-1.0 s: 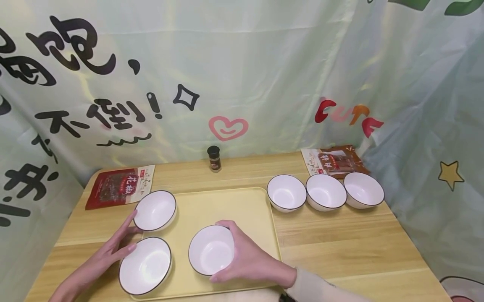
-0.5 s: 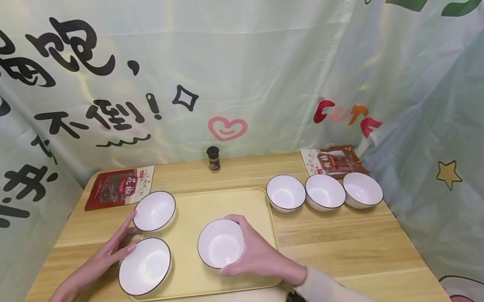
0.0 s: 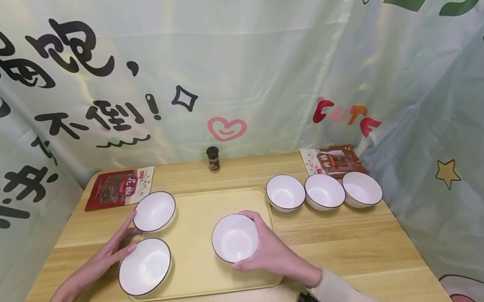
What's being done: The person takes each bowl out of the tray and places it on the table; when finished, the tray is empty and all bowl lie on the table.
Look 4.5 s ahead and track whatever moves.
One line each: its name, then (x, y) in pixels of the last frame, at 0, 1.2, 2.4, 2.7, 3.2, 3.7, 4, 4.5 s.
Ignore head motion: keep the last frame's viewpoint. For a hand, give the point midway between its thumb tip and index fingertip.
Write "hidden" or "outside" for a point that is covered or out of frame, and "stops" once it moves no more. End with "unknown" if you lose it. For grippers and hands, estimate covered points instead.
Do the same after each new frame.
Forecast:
white bowl with dark rim: (235, 238) (280, 232) (297, 232) stops
left hand: (138, 226) (138, 228) (138, 227) (138, 227) (138, 227) (138, 227) (138, 228) (132, 237)
right hand: (240, 240) (284, 234) (303, 231) (303, 232) (303, 232) (303, 229) (303, 222) (288, 208)

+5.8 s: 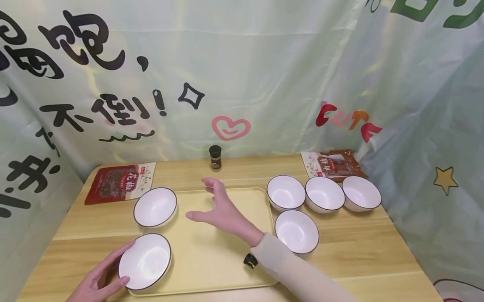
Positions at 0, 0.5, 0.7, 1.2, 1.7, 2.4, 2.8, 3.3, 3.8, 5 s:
white bowl with dark rim: (156, 208) (156, 208) (156, 208) (155, 207) (155, 206) (164, 205) (173, 206) (188, 208) (214, 212) (289, 213)
right hand: (198, 196) (173, 203) (167, 204) (158, 207) (159, 205) (169, 204) (179, 205) (194, 208) (220, 212) (295, 213)

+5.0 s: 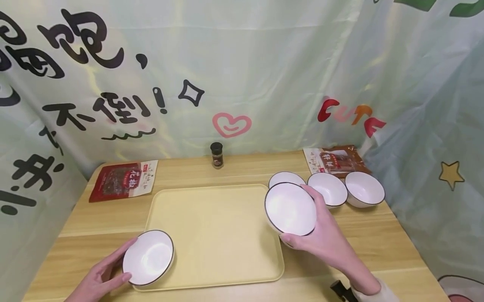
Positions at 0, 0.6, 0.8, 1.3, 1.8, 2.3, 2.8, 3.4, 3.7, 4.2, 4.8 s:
white bowl with dark rim: (290, 210) (323, 209) (331, 212) (342, 217) (345, 221) (345, 227) stops
left hand: (138, 254) (139, 253) (139, 253) (139, 253) (139, 254) (140, 253) (139, 253) (139, 253) (139, 253) (138, 250) (130, 237)
right hand: (296, 210) (332, 210) (340, 212) (349, 218) (354, 221) (354, 228) (352, 229) (353, 230) (353, 230) (356, 225) (330, 212)

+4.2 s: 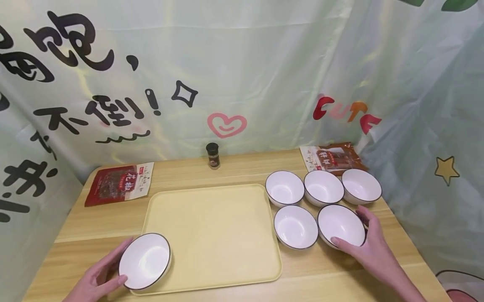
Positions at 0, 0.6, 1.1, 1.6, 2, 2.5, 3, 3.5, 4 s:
left hand: (135, 253) (126, 241) (130, 230) (144, 222) (151, 222) stops
right hand: (353, 223) (327, 210) (282, 219) (228, 244) (190, 256) (156, 268) (149, 263) (146, 263) (150, 269)

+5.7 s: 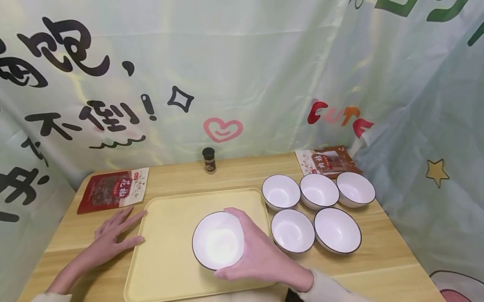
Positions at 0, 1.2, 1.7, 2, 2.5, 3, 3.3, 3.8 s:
white bowl with dark rim: (219, 242) (303, 213) (332, 213) (349, 212) (376, 216) (387, 220) (388, 223) (384, 227)
right hand: (224, 241) (308, 213) (339, 212) (358, 211) (383, 214) (396, 219) (397, 221) (392, 226)

